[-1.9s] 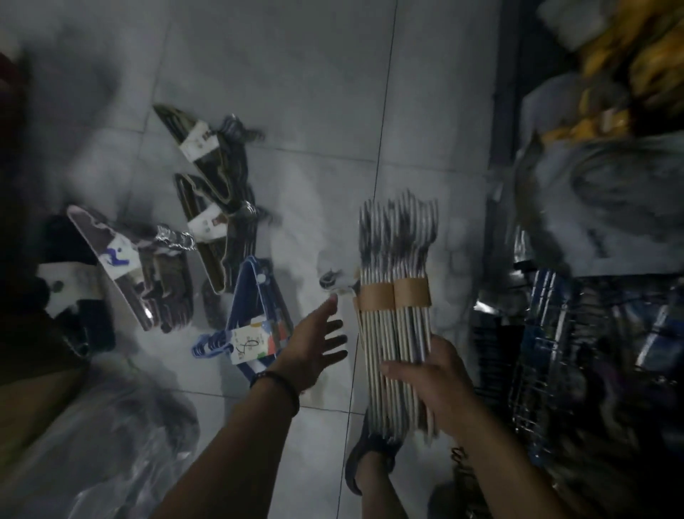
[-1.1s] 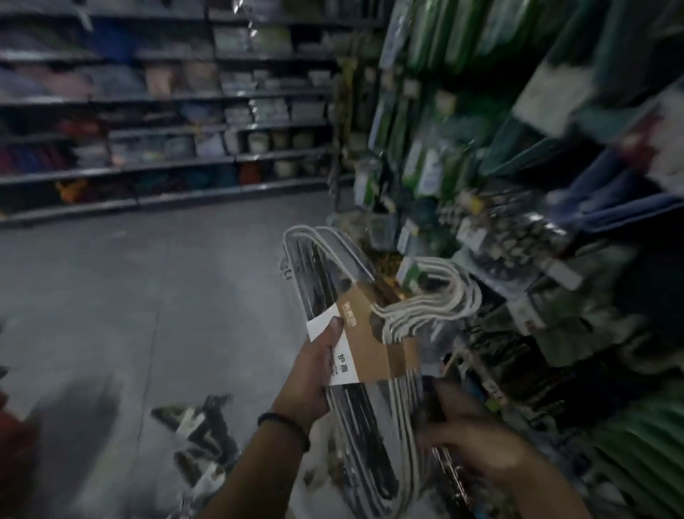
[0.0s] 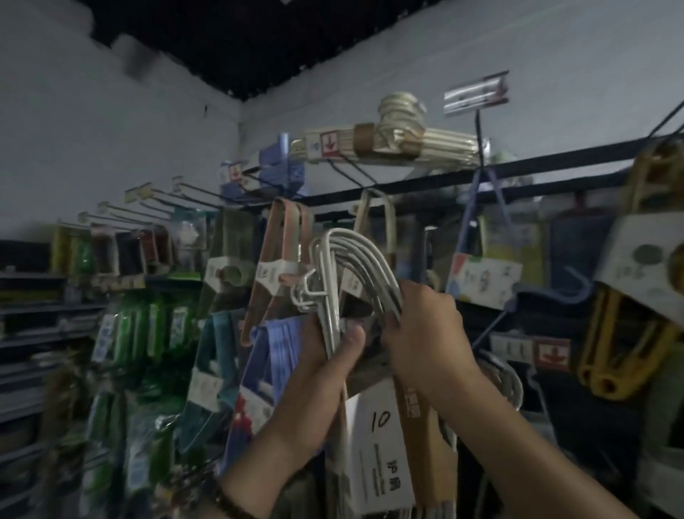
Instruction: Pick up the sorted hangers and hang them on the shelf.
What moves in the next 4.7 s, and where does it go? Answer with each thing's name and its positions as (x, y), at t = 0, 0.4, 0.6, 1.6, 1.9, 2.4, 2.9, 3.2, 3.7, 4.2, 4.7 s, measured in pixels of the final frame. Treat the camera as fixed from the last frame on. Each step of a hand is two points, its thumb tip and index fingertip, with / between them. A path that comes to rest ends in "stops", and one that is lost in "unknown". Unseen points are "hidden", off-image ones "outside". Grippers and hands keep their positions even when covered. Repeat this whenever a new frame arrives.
white hanger bundle with brown label: (390, 428) (378, 361) (329, 337) (317, 281) (307, 261) (306, 251) (327, 255) (327, 257) (322, 267) (281, 249) (281, 249)
white hanger bundle with brown label: hidden (306, 367) (281, 345) (225, 278) (217, 260) (199, 232) (193, 225) (190, 221) (226, 256) (259, 275) (290, 273)
price tag marked 10: (323, 143) (323, 143) (323, 143) (311, 139) (316, 125) stops
left hand: (358, 329)/(355, 307) (315, 204)/(333, 196) (258, 172)/(304, 211) (279, 211)/(304, 140) (274, 192)/(300, 123) (257, 172)/(302, 124) unknown
right hand: (385, 319)/(385, 315) (404, 278)/(397, 283) (362, 245)/(357, 261) (359, 218)/(359, 221) (352, 199)/(352, 200) (344, 193)/(346, 192) (351, 199)/(358, 204) (364, 199)/(369, 206) (369, 219)/(370, 218) (326, 157)/(342, 165) (320, 183)/(322, 183)

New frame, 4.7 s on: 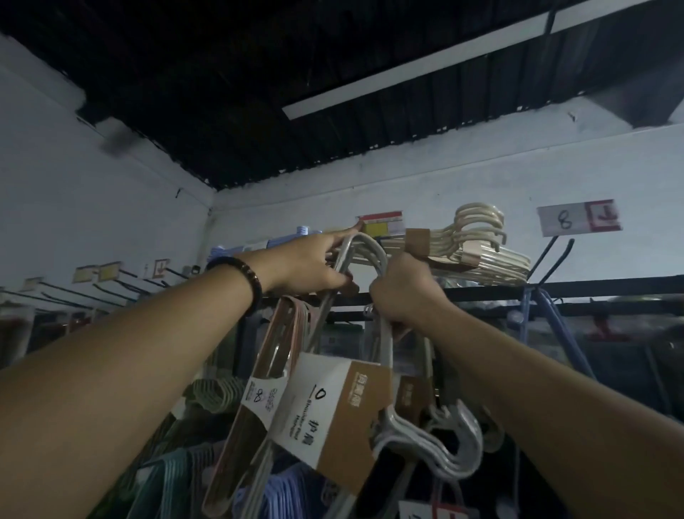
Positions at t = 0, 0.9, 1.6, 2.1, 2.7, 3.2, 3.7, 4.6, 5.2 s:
white hanger bundle with brown label: (331, 412) (390, 409) stops
price tag marked 10: (382, 224) (383, 247) stops
left hand: (355, 284)/(363, 231) (368, 268)/(367, 216) (348, 461)/(345, 431) unknown
right hand: (379, 289)/(383, 290) (401, 295)/(406, 296) (398, 291)/(418, 295) unknown

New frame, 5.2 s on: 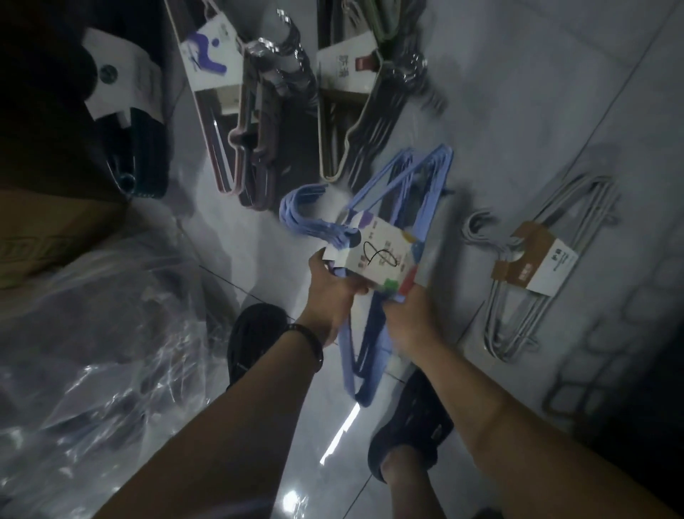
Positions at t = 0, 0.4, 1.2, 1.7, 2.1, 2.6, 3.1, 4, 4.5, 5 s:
blue hanger bundle: (383, 257) (419, 232) hidden hidden hidden hidden hidden hidden hidden hidden
blue hanger bundle: (369, 214) (340, 203) hidden hidden hidden hidden hidden hidden hidden hidden
left hand: (366, 291)/(340, 258) (349, 258)/(358, 224) unknown
right hand: (386, 300)/(386, 290) (496, 246)/(610, 118) unknown

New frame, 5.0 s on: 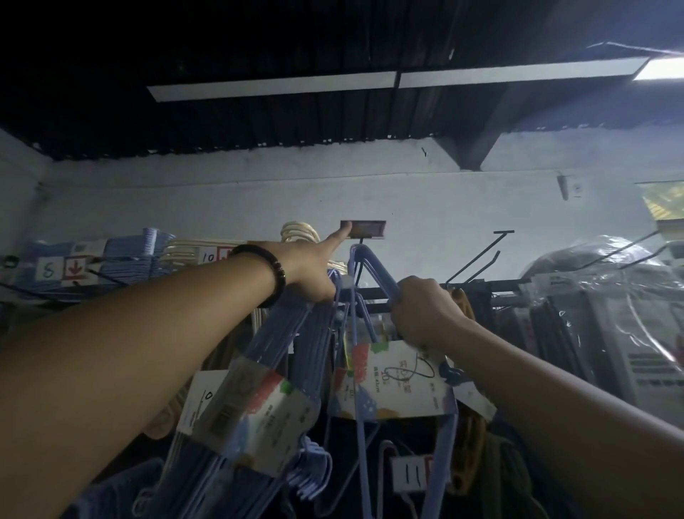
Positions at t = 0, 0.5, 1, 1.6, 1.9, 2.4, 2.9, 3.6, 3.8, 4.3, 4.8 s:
blue hanger bundle: (401, 380) (392, 366) (375, 351) (366, 393) (363, 391) (323, 385) (323, 385) (323, 385) hidden hidden hidden
blue hanger bundle: (256, 417) (219, 410) (228, 423) (234, 429) (253, 447) (288, 473) (343, 447) (387, 393) (379, 380) (380, 365) (375, 393)
price tag marked 8: (363, 229) (366, 232) (368, 237) (364, 237) (362, 246) (355, 246) (355, 246) (358, 231) stops
left hand: (323, 291)/(353, 216) (306, 292)/(345, 221) (309, 303)/(348, 227) (316, 305)/(345, 229) (318, 302)/(343, 232) (319, 300)/(323, 239) (320, 259)/(319, 276) (309, 282)/(342, 219) (308, 276)/(341, 217) (317, 289)/(345, 226) (328, 299)/(342, 227)
right hand: (400, 302)/(406, 306) (398, 296)/(401, 298) (383, 293)/(384, 298) (379, 338)/(384, 339) (367, 303)/(379, 312) (311, 348)/(316, 365) (341, 321)/(349, 336) (392, 299)/(394, 304) (378, 292)/(383, 294) (382, 287)/(387, 291) (380, 317)/(383, 317)

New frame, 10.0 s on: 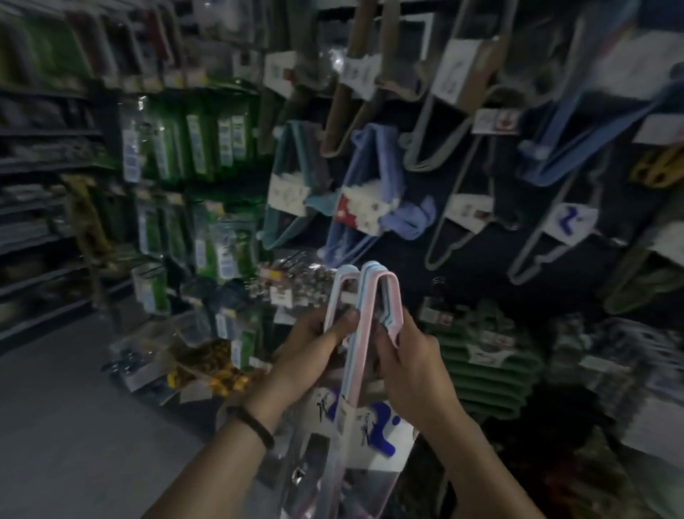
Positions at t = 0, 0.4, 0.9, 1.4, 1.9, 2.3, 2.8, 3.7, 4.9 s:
pink and pastel hanger bundle: (374, 423) (621, 362) outside outside (670, 247) (604, 229) (589, 224) hidden hidden
pink and pastel hanger bundle: (318, 412) (499, 370) (537, 282) (529, 246) (533, 245) (535, 247) (553, 256) (585, 270) (600, 233)
price tag marked 11: hidden (677, 129) (677, 129) outside outside stops
left hand: (358, 309)/(364, 325) (549, 266)/(508, 288) (636, 185)/(614, 163) (627, 160)/(678, 114) (623, 157)/(678, 104) (626, 150)/(679, 96) (638, 151)/(678, 93) (666, 145)/(679, 87) (637, 158)/outside
right hand: (377, 326)/(372, 328) (591, 278)/(583, 281) outside (676, 189)/(683, 204) (661, 171)/(661, 188) (609, 170)/(616, 174) (593, 180)/(597, 181) (611, 230)/(609, 229) (630, 189)/(641, 168)

